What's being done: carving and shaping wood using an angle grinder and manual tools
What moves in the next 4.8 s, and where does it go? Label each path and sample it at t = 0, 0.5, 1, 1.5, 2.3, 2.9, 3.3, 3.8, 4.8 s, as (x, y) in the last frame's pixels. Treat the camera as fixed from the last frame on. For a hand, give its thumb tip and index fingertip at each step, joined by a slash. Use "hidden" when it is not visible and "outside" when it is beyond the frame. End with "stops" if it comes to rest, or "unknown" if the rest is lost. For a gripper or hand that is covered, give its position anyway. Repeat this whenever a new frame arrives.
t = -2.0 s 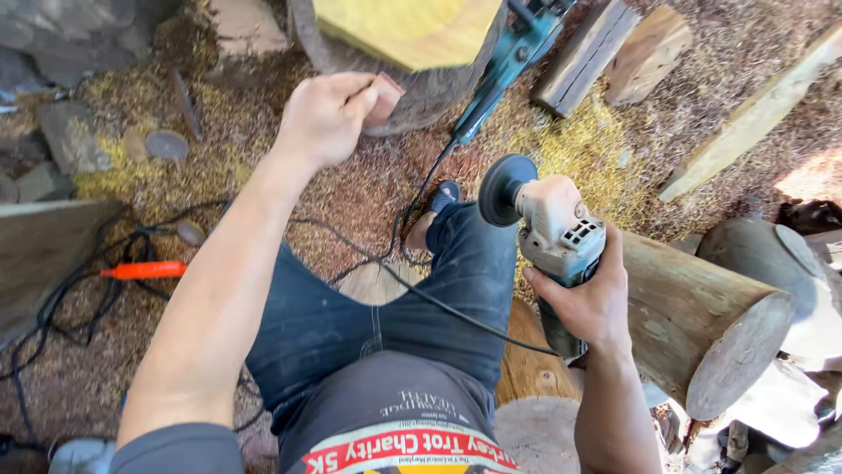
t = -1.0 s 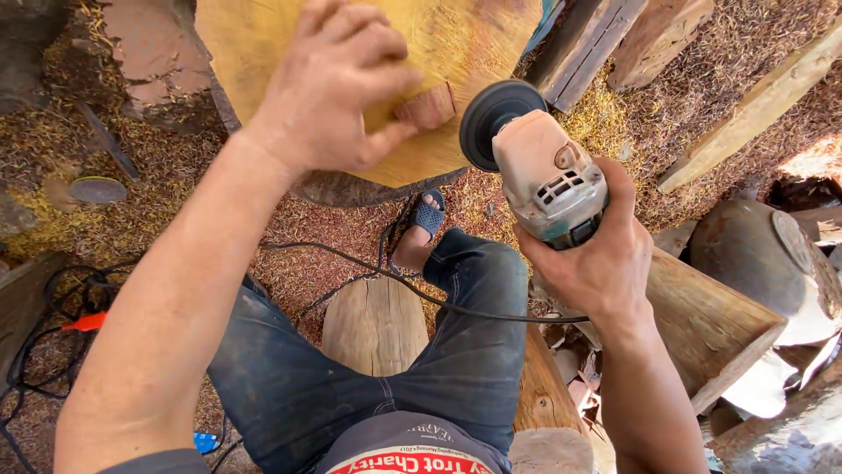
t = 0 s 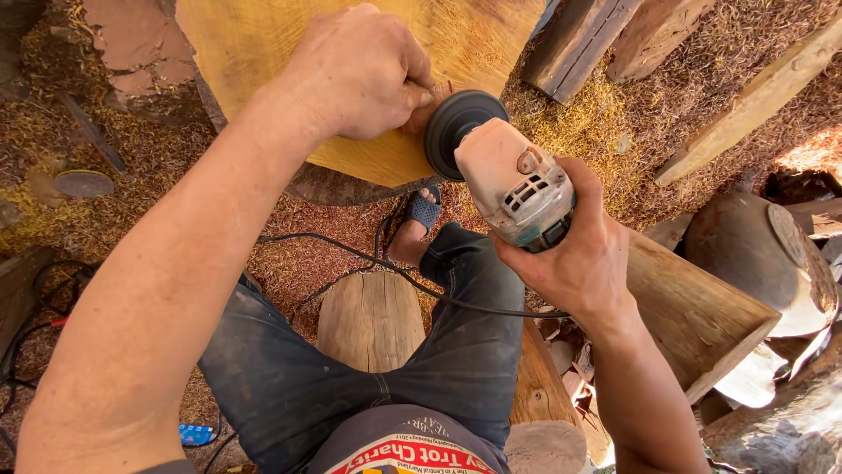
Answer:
angle grinder: (513, 182) (516, 180) (520, 176) (577, 206) (519, 237) (501, 202) (497, 207) (493, 208) (569, 285)
small reddish wooden wedge: (428, 108) (429, 106) (427, 107) (436, 107) (414, 133) (415, 136) (417, 134) (417, 134) (335, 172)
left hand: (422, 98)/(424, 89) (420, 97)/(422, 91) (420, 98)/(423, 95) (426, 101)/(435, 66) (401, 134)/(408, 102) (408, 127)/(414, 107) (409, 128)/(418, 105) (412, 129)/(418, 104) (314, 153)/(331, 126)
right hand: (498, 234)/(566, 159) (502, 231)/(570, 156) (502, 230)/(571, 152) (540, 254)/(628, 191) (498, 281)/(569, 221) (478, 252)/(549, 185) (478, 254)/(545, 187) (474, 252)/(540, 189) (566, 292)/(598, 237)

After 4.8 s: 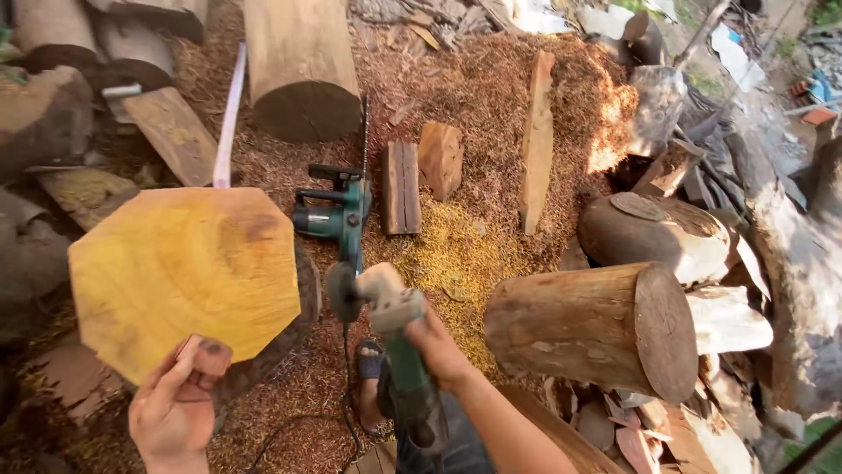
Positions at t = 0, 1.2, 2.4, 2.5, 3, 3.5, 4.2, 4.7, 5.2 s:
angle grinder: (399, 336) (187, 306) (156, 292) (156, 292) hidden hidden hidden hidden hidden
left hand: (183, 357)/(194, 337) (253, 363)/(230, 361) unknown
right hand: (392, 341)/(408, 296) (175, 311)/(196, 287) (187, 358)/(214, 277) outside/(98, 420) unknown

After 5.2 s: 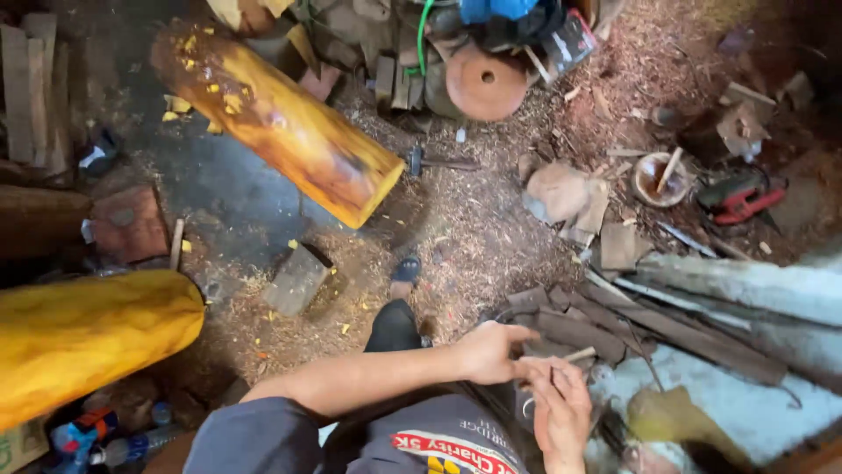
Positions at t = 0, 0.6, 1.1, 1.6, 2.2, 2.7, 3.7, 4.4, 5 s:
small reddish wooden wedge: (524, 358) (826, 139) outside outside outside outside outside outside outside
left hand: (538, 375)/(536, 356) (794, 147)/(800, 132) outside outside outside outside outside outside outside
right hand: (542, 380)/(549, 360) (837, 151)/outside outside outside outside outside outside outside outside

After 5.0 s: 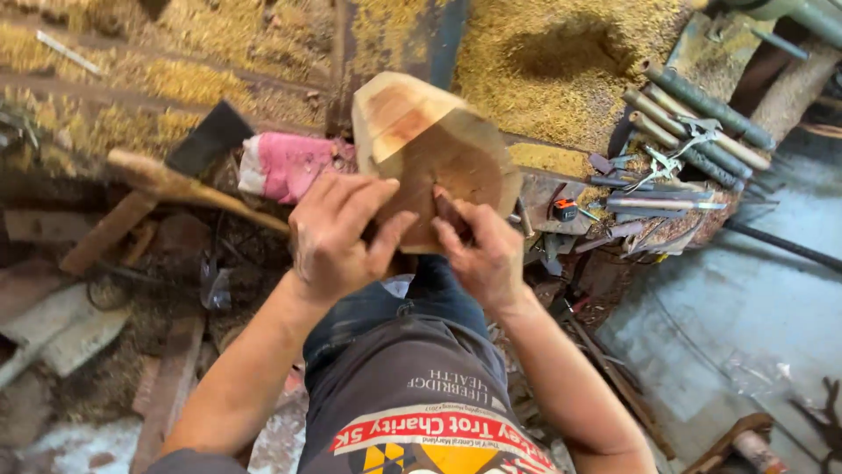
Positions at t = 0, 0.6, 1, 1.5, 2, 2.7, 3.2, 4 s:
small reddish wooden wedge: (447, 208) (447, 203) (441, 207) (289, 230) hidden hidden hidden hidden
wooden-handled chisel: (524, 217) (524, 217) (524, 217) (524, 217) (511, 189) (458, 254) (372, 359) (598, 314)
dark steel hammer: (483, 204) (483, 204) (483, 204) (483, 204) (483, 204) (483, 204) (472, 207) (643, 355)
left hand: (404, 211)/(390, 186) (465, 217)/(438, 178) (452, 211)/(429, 175) (295, 242)/(257, 211) (375, 197)/(364, 180) (519, 268)/(547, 249) (384, 323)/(377, 326) (730, 362)/(708, 361)
right hand: (437, 223)/(454, 208) (483, 262)/(496, 235) (492, 249)/(500, 227) (514, 251)/(521, 243) (519, 220)/(529, 215) (523, 258)/(517, 247) (479, 211)/(488, 179) (667, 298)/(660, 300)

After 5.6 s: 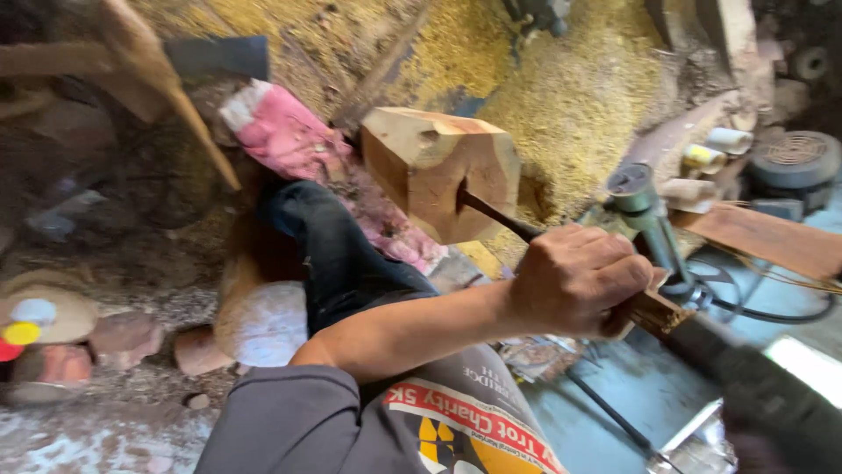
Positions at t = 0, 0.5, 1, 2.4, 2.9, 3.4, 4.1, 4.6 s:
wooden-handled chisel: (572, 257) (559, 255) (549, 354) (552, 269) (566, 232) (571, 226) (472, 321) (524, 298)
dark steel hammer: hidden (800, 376) hidden (707, 450) (729, 436) (757, 418) (657, 340) (637, 341)
left hand: (655, 289)/(632, 285) (631, 270)/(609, 265) (654, 421)/(626, 408) (647, 310)/(613, 300) (644, 265)/(644, 243) (652, 234)/(639, 225) (494, 371)/(462, 322) (580, 290)/(535, 274)

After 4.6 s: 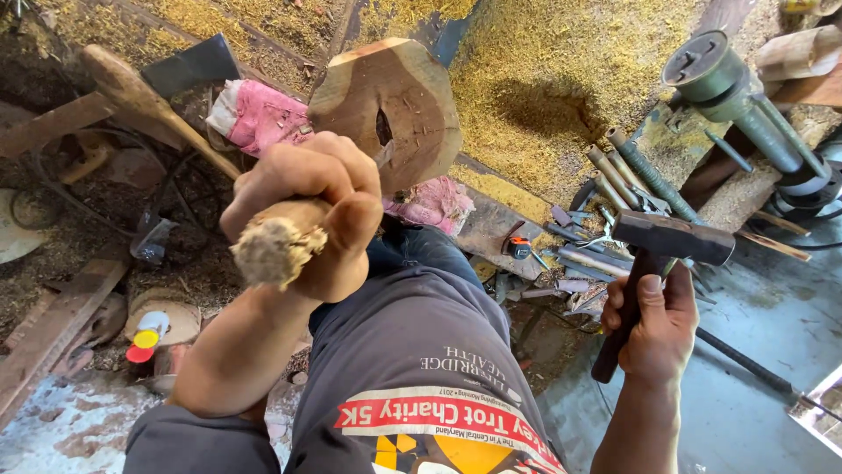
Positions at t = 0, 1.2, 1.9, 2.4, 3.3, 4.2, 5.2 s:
wooden-handled chisel: (296, 224) (299, 249) (373, 171) (366, 117) (430, 163) (451, 164) (469, 118)
dark steel hammer: (658, 261) (660, 251) (767, 223) outside (808, 270) (758, 174) (566, 227)
left hand: (368, 199)/(343, 194) (366, 216)/(347, 222) (434, 137)/(404, 154) (404, 92)/(403, 126) (471, 138)/(458, 160) (475, 152)/(465, 153) (563, 91)/(550, 110)
right hand: (650, 276)/(650, 259) (654, 281)/(671, 239) (759, 276)/(781, 218) (775, 214)/outside (617, 306)/(637, 261) (766, 294)/(765, 263) (568, 232)/(561, 233)

